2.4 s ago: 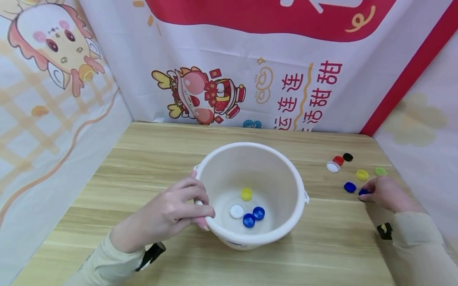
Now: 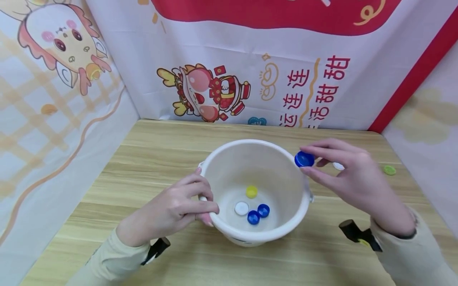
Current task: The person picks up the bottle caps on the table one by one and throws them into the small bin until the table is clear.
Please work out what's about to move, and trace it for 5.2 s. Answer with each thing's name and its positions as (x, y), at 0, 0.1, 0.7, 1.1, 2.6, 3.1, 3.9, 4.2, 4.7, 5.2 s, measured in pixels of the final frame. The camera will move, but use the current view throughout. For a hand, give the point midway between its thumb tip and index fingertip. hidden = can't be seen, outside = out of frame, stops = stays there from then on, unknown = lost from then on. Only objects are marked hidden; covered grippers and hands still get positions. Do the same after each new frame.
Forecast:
blue bottle cap: (304, 160) (300, 158) (287, 156) (283, 155) (260, 197) stops
green bottle cap: (389, 169) (389, 169) (389, 169) (389, 169) (389, 169) (390, 170) (390, 170) (389, 171) (392, 162) (379, 150)
right hand: (300, 164) (295, 163) (282, 159) (277, 158) (376, 148) (384, 163) (383, 171) (383, 172) (384, 164) (370, 151)

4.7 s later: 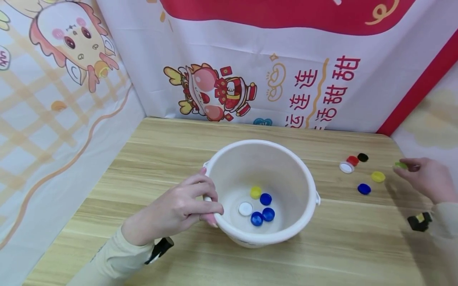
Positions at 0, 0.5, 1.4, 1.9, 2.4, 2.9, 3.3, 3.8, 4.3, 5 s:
green bottle cap: (401, 165) (389, 153) (334, 152) (297, 152) (277, 154) (271, 158) (260, 205) stops
right hand: (393, 167) (380, 154) (323, 153) (289, 157) (270, 157) (263, 159) (273, 155) (338, 139) (373, 160) (376, 172)

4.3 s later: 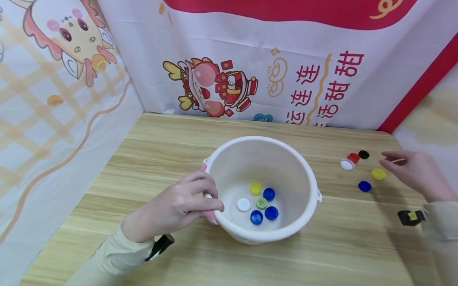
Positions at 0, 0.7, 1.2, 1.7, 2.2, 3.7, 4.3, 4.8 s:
yellow bottle cap: (379, 174) (381, 172) (383, 173) (382, 174) (380, 164) (321, 149) (290, 157) (264, 158)
right hand: (375, 157) (377, 170) (381, 174) (380, 175) (376, 165) (318, 153) (288, 162) (260, 162)

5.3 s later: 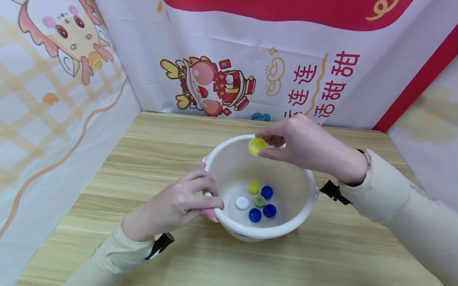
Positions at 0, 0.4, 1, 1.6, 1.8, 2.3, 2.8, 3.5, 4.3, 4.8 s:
yellow bottle cap: (258, 146) (252, 140) (233, 192) stops
blue bottle cap: (360, 184) (360, 184) (360, 184) (360, 184) (360, 184) (360, 183) (361, 182) (361, 182) (354, 161) (322, 150)
right hand: (254, 149) (249, 142) (254, 133) (332, 136) (342, 155) (351, 182) (352, 183) (353, 185) (343, 163) (311, 156)

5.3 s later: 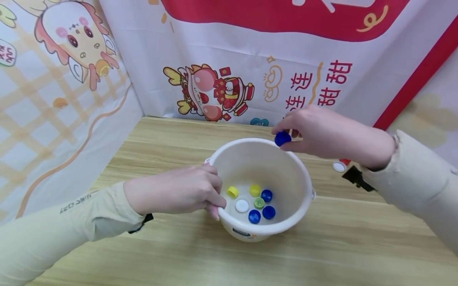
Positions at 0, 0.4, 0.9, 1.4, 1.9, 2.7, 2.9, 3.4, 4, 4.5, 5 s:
blue bottle cap: (283, 139) (262, 129) (255, 132) (251, 133) (251, 133) (247, 199) stops
right hand: (272, 147) (253, 138) (246, 139) (242, 140) (241, 140) (276, 116) (303, 112) (336, 132) (337, 158) (330, 163) (331, 165)

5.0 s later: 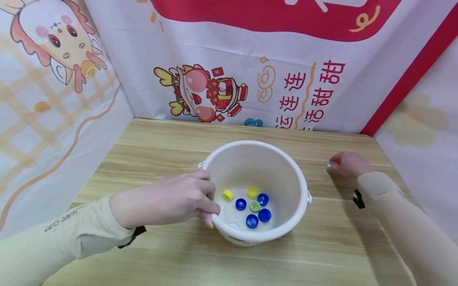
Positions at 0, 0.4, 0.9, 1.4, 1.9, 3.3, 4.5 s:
white bottle cap: (332, 164) (336, 160) (342, 136) (329, 124) (292, 145) (256, 170) (225, 213)
right hand: (325, 165) (328, 159) (329, 138) (317, 127) (280, 150) (247, 176) (319, 130)

